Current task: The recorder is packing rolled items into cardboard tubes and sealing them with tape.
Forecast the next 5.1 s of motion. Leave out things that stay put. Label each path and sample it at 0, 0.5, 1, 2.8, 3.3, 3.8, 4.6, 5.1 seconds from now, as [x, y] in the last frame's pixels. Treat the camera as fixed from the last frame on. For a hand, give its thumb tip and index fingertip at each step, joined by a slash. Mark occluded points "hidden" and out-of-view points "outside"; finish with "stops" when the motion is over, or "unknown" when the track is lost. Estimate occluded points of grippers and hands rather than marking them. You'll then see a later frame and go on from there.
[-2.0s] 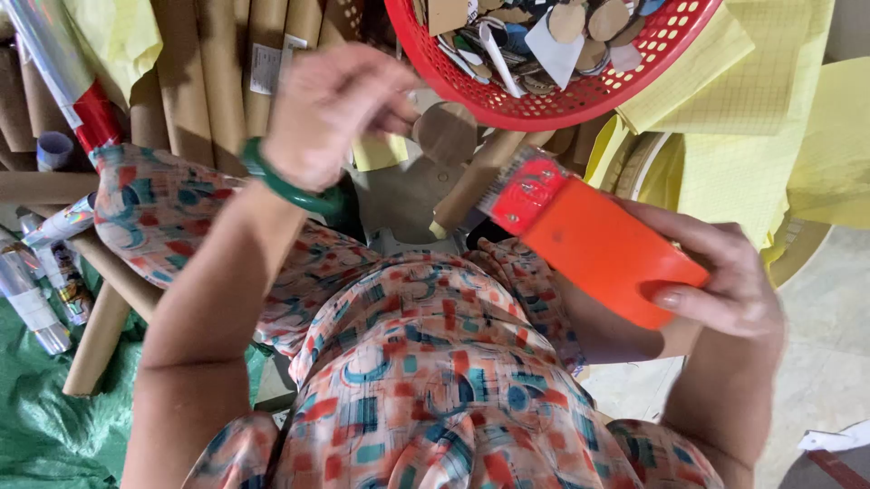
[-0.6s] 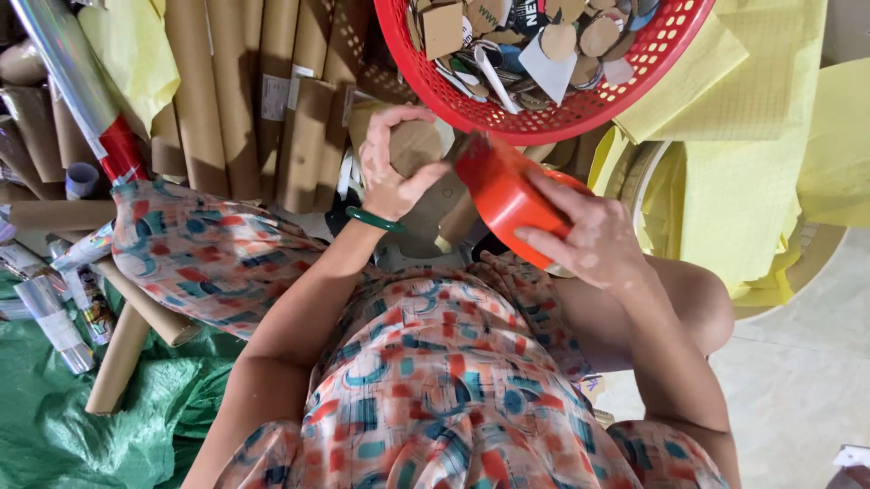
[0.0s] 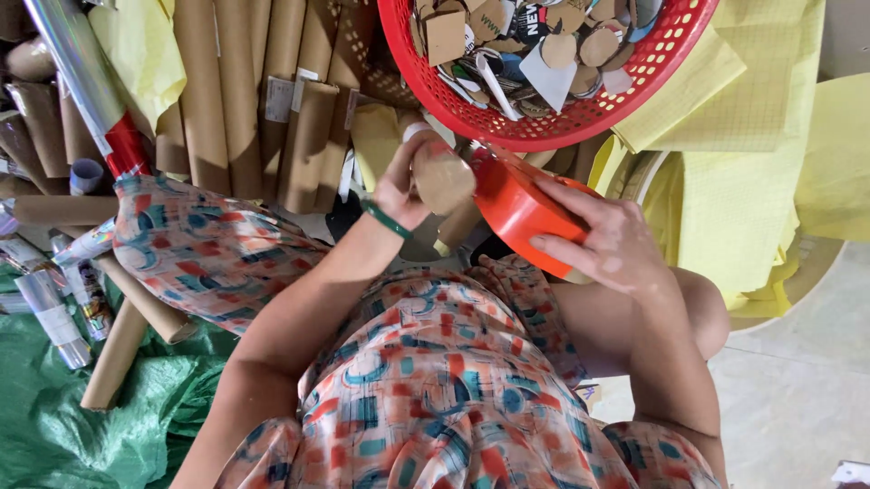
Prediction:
orange tape dispenser: [527, 211] [601, 185] [614, 183] [598, 211] [613, 211] [620, 207] [599, 257] [590, 239]
cardboard tube with white label: [435, 166] [430, 160] [356, 79] [476, 171] stops
round cardboard disc: hidden hidden hidden hidden [532, 18] [485, 148] [480, 167] [480, 167]
left hand: [414, 138]/[432, 135] [448, 216]/[466, 183] [446, 184]/[382, 122] [526, 17]/outside [528, 48]/outside [458, 141]/[458, 129] [496, 145]/[504, 117] [508, 138]/[517, 130]
right hand: [533, 244]/[542, 180] [618, 230]/[640, 169] [629, 223]/[654, 163] [607, 250]/[635, 190] [616, 255]/[645, 196] [634, 259]/[661, 193] [639, 328]/[639, 241] [645, 318]/[645, 214]

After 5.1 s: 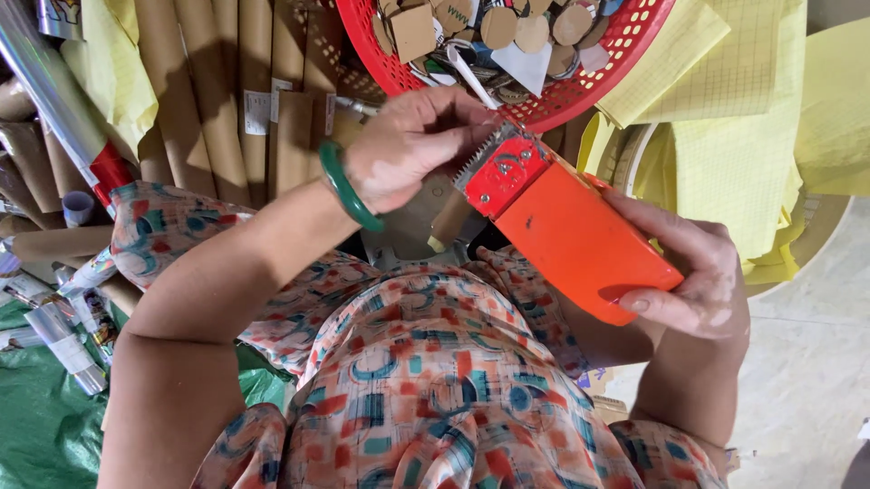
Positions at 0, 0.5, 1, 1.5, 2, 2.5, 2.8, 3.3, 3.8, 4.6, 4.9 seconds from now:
orange tape dispenser: [571, 228] [614, 246] [532, 196] [561, 181] [565, 197] [546, 209] [595, 224] [564, 196] [519, 204] [539, 195] [507, 183]
cardboard tube with white label: [449, 169] [449, 169] [435, 149] [455, 155] [440, 147] [431, 150] [424, 152] [485, 177] [433, 170] [408, 143] [408, 148]
round cardboard disc: [455, 164] [455, 164] [446, 150] [459, 155] [444, 147] [436, 150] [430, 153] [518, 193] [463, 185] [409, 143] [408, 149]
left hand: [479, 132]/[488, 122] [329, 108]/[326, 106] [407, 126]/[406, 118] [481, 167]/[456, 112] [450, 192]/[451, 107] [442, 138]/[459, 129] [373, 110]/[382, 110] [433, 144]/[409, 86] [493, 215]/[487, 157] [426, 129]/[420, 124] [446, 163]/[400, 124]
right hand: [630, 306]/[625, 198] [663, 281]/[651, 208] [547, 224]/[544, 170] [516, 241]/[525, 176] [595, 240]/[604, 174] [607, 264]/[583, 178] [657, 266]/[625, 185] [540, 226]/[574, 198] [507, 212]/[509, 167] [562, 234]/[573, 175] [521, 225]/[536, 168]

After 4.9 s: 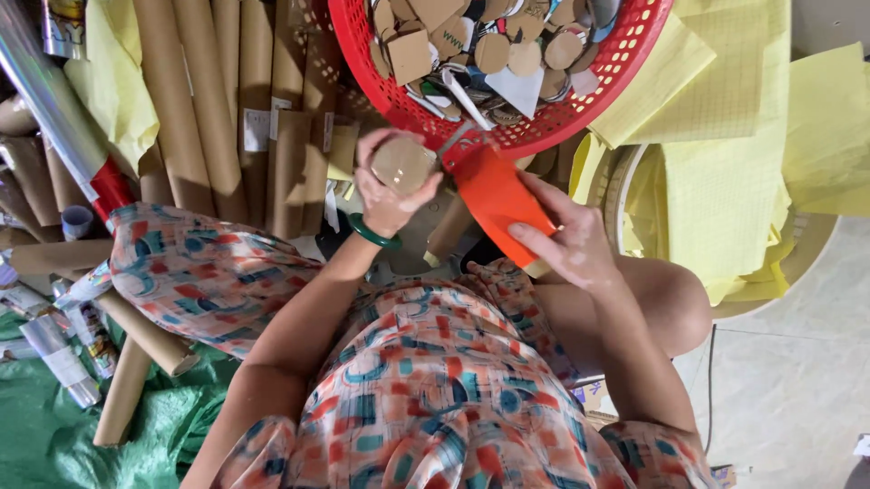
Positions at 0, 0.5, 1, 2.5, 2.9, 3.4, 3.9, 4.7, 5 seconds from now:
orange tape dispenser: [498, 193] [521, 198] [574, 151] hidden [689, 215] [692, 208] [688, 205] [678, 197] [623, 188]
cardboard tube with white label: [402, 160] [442, 198] [352, 161] hidden hidden hidden hidden hidden hidden
round cardboard disc: [402, 162] [445, 198] [394, 239] hidden hidden hidden hidden hidden hidden
cardboard tube with yellow paper inside: [449, 231] [449, 231] [449, 231] [460, 181] [509, 187] [543, 186] [541, 179] [481, 172] [447, 177]
left hand: [440, 174]/[395, 138] [456, 223]/[428, 160] [393, 234]/[371, 168] [435, 228]/[451, 232] [495, 226]/[523, 217] [530, 206]/[557, 150] [531, 201]/[554, 149] [484, 203]/[496, 158] [459, 206]/[458, 168]
right hand: [512, 233]/[525, 178] [532, 225]/[547, 174] [587, 189]/[608, 137] unknown

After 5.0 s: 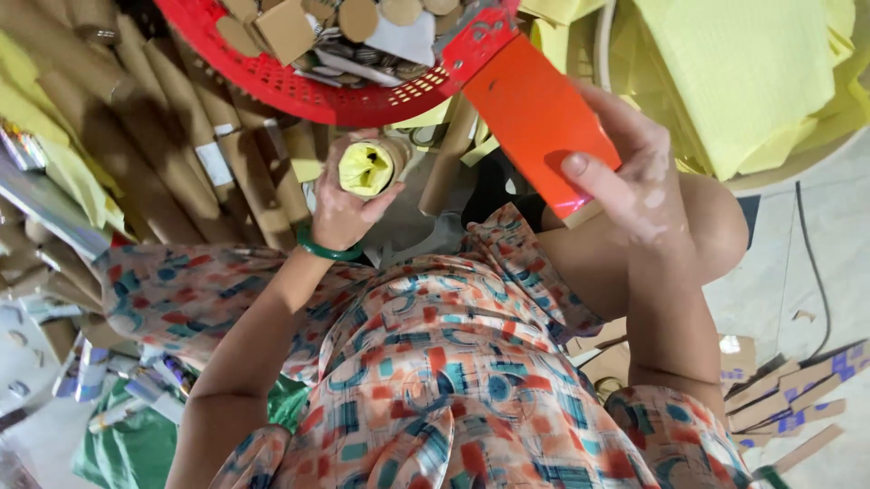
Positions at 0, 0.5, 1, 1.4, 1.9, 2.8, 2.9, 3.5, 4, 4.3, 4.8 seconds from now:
orange tape dispenser: [533, 115] [287, 154] [274, 152] [276, 149] [224, 166] [232, 165] [228, 167] [193, 173] [216, 171] [209, 171] [367, 39]
cardboard tube with yellow paper inside: [372, 163] [371, 164] [373, 161] [388, 162] [376, 172] [343, 174] [343, 174] [339, 158] [318, 145] [328, 155] [329, 145]
left hand: [401, 187]/[380, 150] [401, 189]/[365, 136] [400, 192]/[359, 126] [402, 199]/[358, 117] [394, 192]/[374, 136] [389, 210]/[331, 123] [389, 210]/[326, 151] [378, 182]/[333, 138] [335, 160]/[307, 124] [323, 158]/[310, 125] [298, 134]/[311, 107]
right hand: [569, 163]/[568, 90] [498, 158]/[498, 82] [483, 158]/[483, 83] [491, 153]/[491, 78] [490, 150]/[495, 74] [487, 154]/[491, 79] [489, 153]/[491, 79] [497, 140]/[500, 65] [499, 134]/[507, 60] [501, 132]/[506, 56] unknown

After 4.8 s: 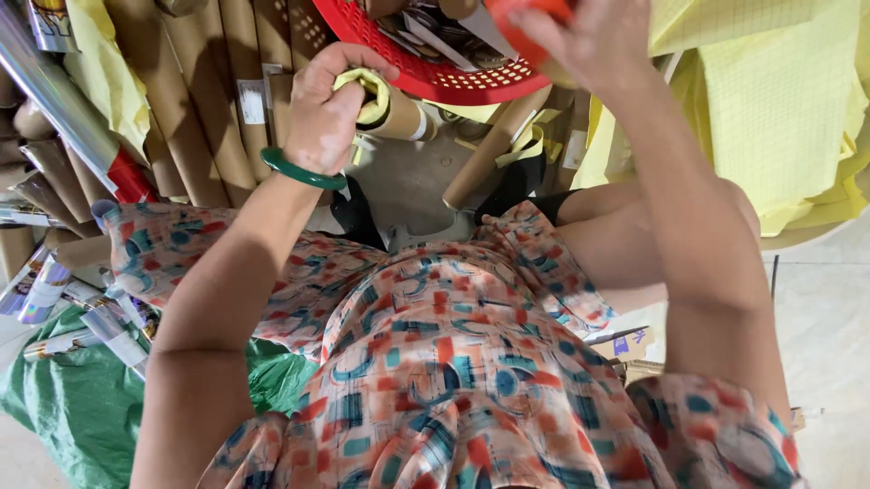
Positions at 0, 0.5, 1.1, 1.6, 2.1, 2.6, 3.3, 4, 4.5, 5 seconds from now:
orange tape dispenser: [521, 10] outside outside stops
cardboard tube with yellow paper inside: [387, 111] [375, 126] [451, 118] [481, 127] [485, 66] [482, 26] outside outside [437, 5] [432, 18]
left hand: [360, 93]/[383, 69] [254, 107]/[254, 80] [296, 151]/[299, 139] [350, 210]/[376, 121] [380, 161]/[422, 160] [403, 155]/[439, 158] [449, 158]/[469, 150] [458, 183]/[462, 160] [462, 185]/[456, 158] [451, 175]/[454, 157]

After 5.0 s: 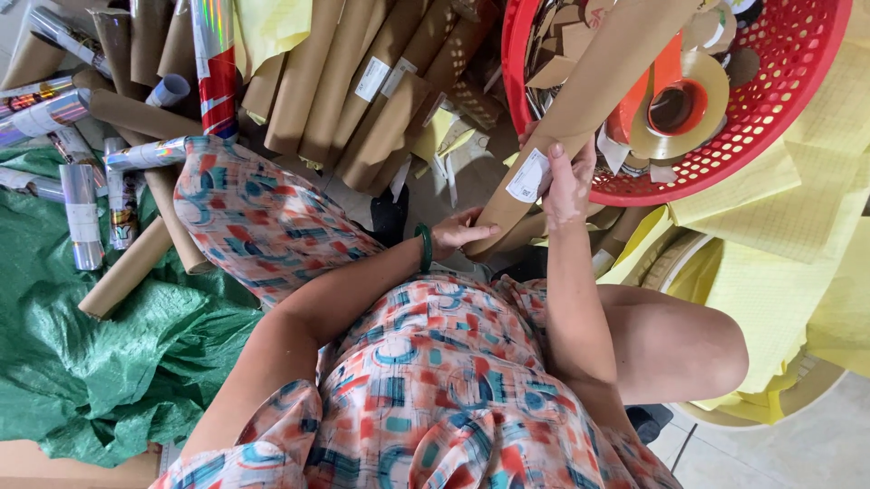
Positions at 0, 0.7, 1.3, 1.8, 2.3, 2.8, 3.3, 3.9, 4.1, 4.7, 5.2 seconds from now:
cardboard tube with yellow paper inside: [578, 115] [553, 121] [621, 130] [650, 114] [627, 108] [683, 188] [706, 264] [716, 258] [698, 244] hidden hidden
left hand: [495, 228]/[496, 213] [487, 225]/[488, 207] [509, 224]/[518, 180] [530, 187]/[535, 147] [537, 218]/[539, 161] [563, 233]/[579, 194] [597, 274]/[611, 250] [613, 253]/[625, 233] [583, 246]/[598, 226] [516, 265]/[540, 220] [523, 265]/[533, 217]
right hand: [551, 144]/[559, 117] [540, 129]/[551, 103] [668, 108]/[667, 89] [683, 117]/[699, 83] [618, 133]/[623, 101] [655, 199]/[648, 181] [695, 276]/[686, 258] [702, 263]/[707, 264] [692, 263]/[717, 278] [594, 260]/[653, 257] [585, 260]/[631, 243]

